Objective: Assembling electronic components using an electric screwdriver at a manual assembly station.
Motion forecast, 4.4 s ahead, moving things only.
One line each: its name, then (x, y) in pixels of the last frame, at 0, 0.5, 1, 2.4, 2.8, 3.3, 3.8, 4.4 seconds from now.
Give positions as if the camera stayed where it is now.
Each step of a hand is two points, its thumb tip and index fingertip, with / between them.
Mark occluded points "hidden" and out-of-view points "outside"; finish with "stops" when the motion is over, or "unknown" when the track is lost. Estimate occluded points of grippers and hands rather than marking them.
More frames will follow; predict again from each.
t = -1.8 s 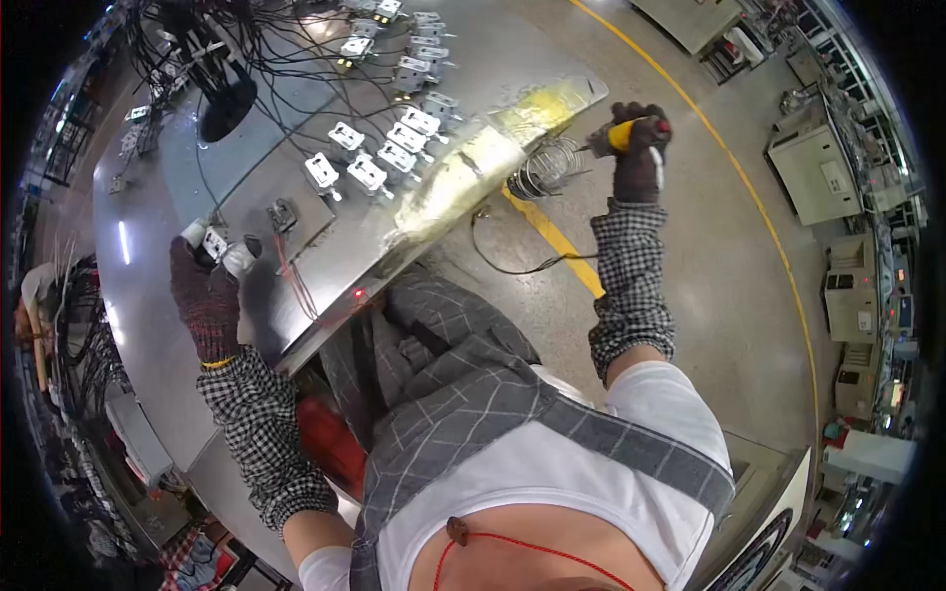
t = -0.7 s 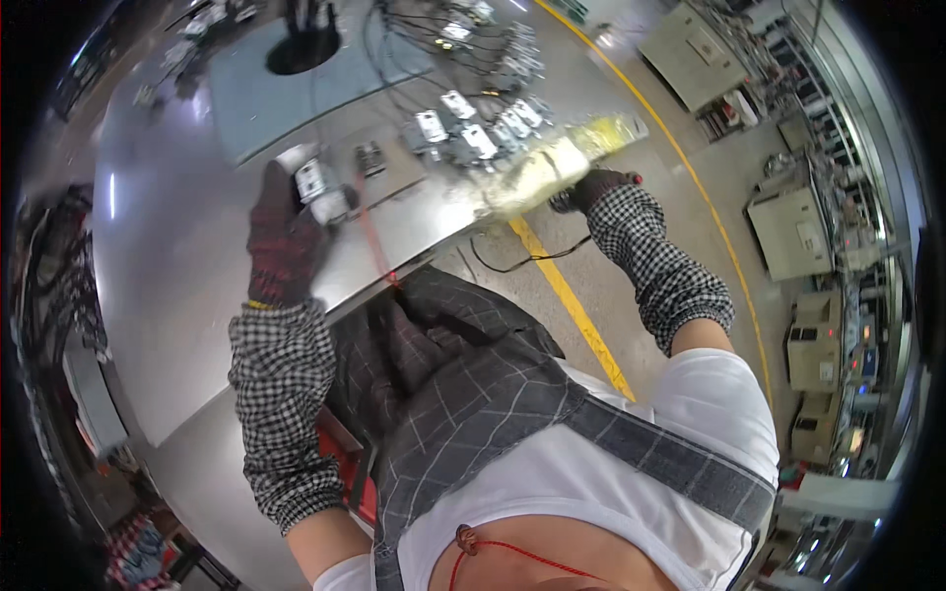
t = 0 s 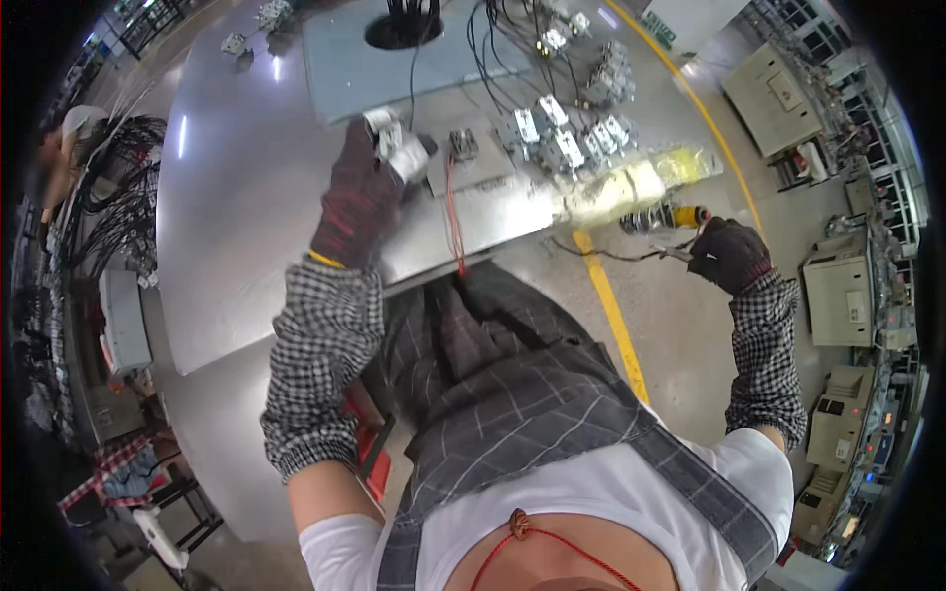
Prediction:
metal thermostat with black lead: (393, 145) (391, 119) (453, 158) (576, 51) outside outside outside hidden
small gray-handled screwdriver: (678, 254) (637, 271) (596, 287) hidden outside outside outside outside
left hand: (428, 152)/(397, 120) (405, 106)/(406, 100) (456, 82)/(462, 116) (524, 24)/(565, 3) outside outside outside unknown
right hand: (697, 264)/(701, 255) (581, 346)/(571, 338) (607, 264)/(585, 269) (664, 129)/(619, 97) (602, 32)/outside (554, 44)/outside (577, 32)/outside outside

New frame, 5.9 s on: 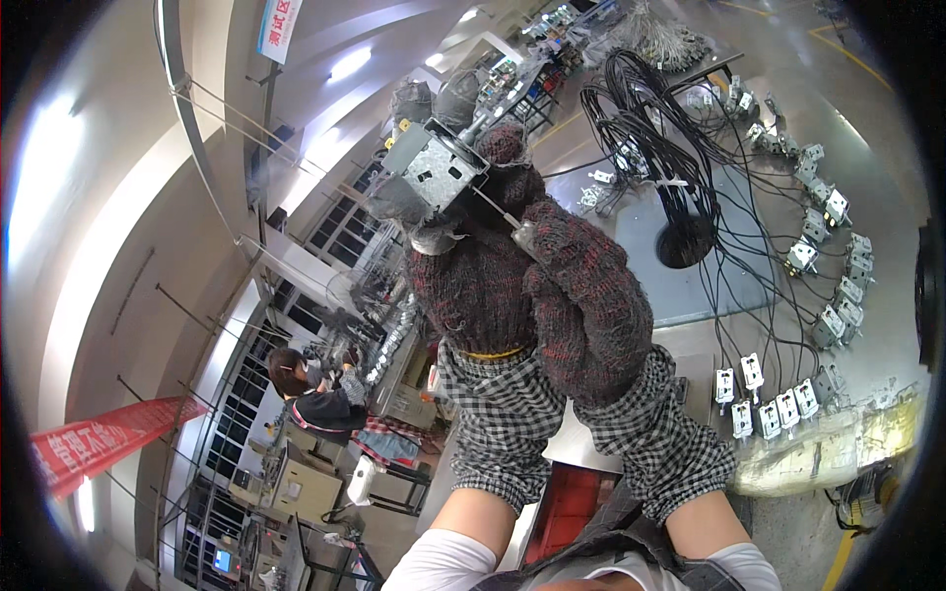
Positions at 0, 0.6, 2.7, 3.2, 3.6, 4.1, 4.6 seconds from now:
small gray-handled screwdriver: (520, 228) (523, 225) (529, 229) (539, 226) stops
right hand: (537, 279)/(527, 231) (536, 279)/(528, 236) (530, 262)/(540, 215) (542, 262)/(553, 209) (541, 261)/(552, 208) (541, 262)/(545, 217) (541, 259)/(537, 210)

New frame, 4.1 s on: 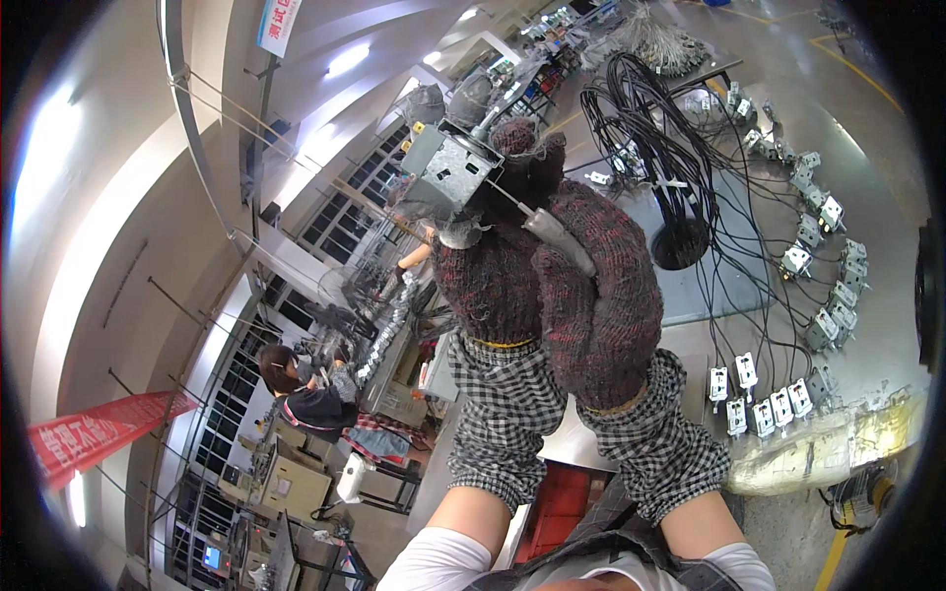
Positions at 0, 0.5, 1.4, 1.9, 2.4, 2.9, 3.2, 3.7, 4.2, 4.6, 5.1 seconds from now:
left hand: (435, 221)/(471, 147) (428, 201)/(454, 134) (397, 218)/(451, 145) (398, 229)/(447, 157) unknown
right hand: (541, 261)/(547, 216) (541, 257)/(539, 209) (536, 259)/(550, 208) (538, 258)/(552, 206) (540, 257)/(561, 206) (548, 253)/(564, 200) (551, 247)/(561, 202) (561, 246)/(567, 205) (542, 259)/(567, 198) (542, 256)/(560, 201) (539, 255)/(545, 208)

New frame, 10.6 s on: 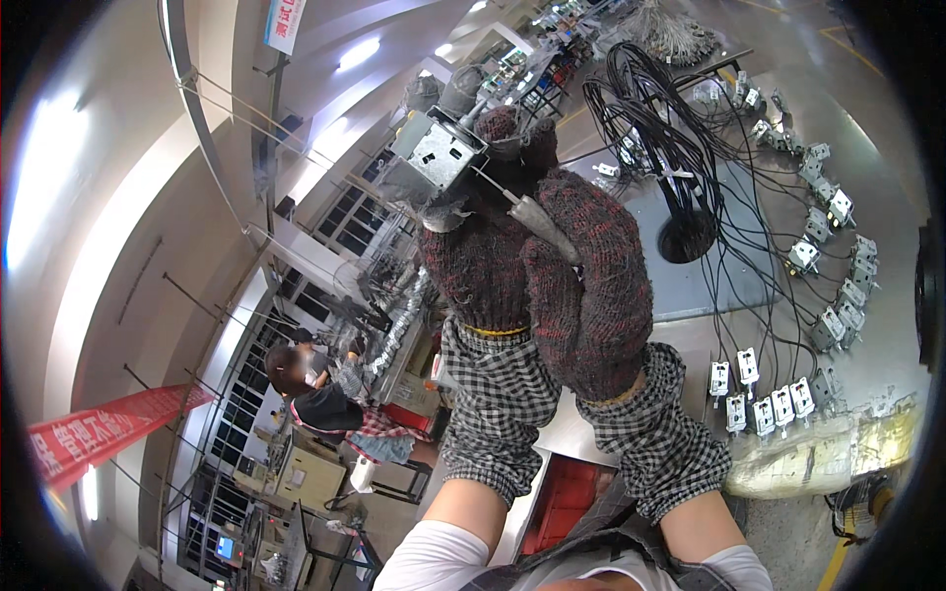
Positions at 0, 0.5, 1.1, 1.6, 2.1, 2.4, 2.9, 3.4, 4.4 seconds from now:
metal thermostat with black lead: hidden hidden (452, 158) (453, 195) (481, 207) (482, 228) (570, 363) (517, 341) (613, 388)
small gray-handled screwdriver: (528, 211) (525, 213) (526, 215) (515, 245) (505, 275) (511, 282) (885, 461) (843, 517) hidden
right hand: (535, 251)/(545, 198) (531, 254)/(546, 199) (531, 255)/(547, 200) (524, 263)/(529, 225) (515, 296)/(514, 262) (526, 305)/(518, 268) (864, 494)/(875, 470) (817, 522)/(829, 505) (856, 495)/(865, 488)

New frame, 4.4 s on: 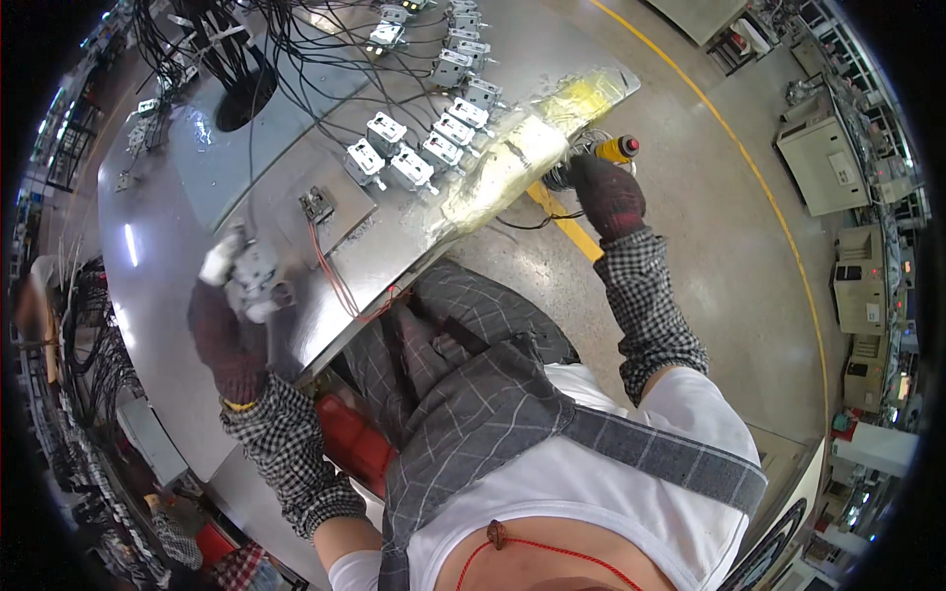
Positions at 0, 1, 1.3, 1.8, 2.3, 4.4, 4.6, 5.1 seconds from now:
yellow electric screwdriver: (612, 151) (620, 150) (636, 130) (699, 18) (213, 98) (288, 80) (263, 118) (261, 108)
metal thermostat with black lead: (256, 272) (266, 210) (262, 215) (291, 200) (301, 203) (226, 234) (219, 241) (218, 244)
left hand: (269, 287)/(228, 233) (261, 214)/(252, 185) (276, 218)/(262, 183) (327, 214)/(283, 175) (336, 222)/(295, 182) (228, 220)/(218, 194) (201, 231)/(209, 200) (189, 239)/(219, 198)
right hand: (575, 174)/(577, 168) (610, 146)/(612, 135) (618, 131)/(626, 113) (756, 53)/outside (277, 105)/(286, 2) (325, 36)/(261, 36) (261, 116)/outside (251, 119)/outside

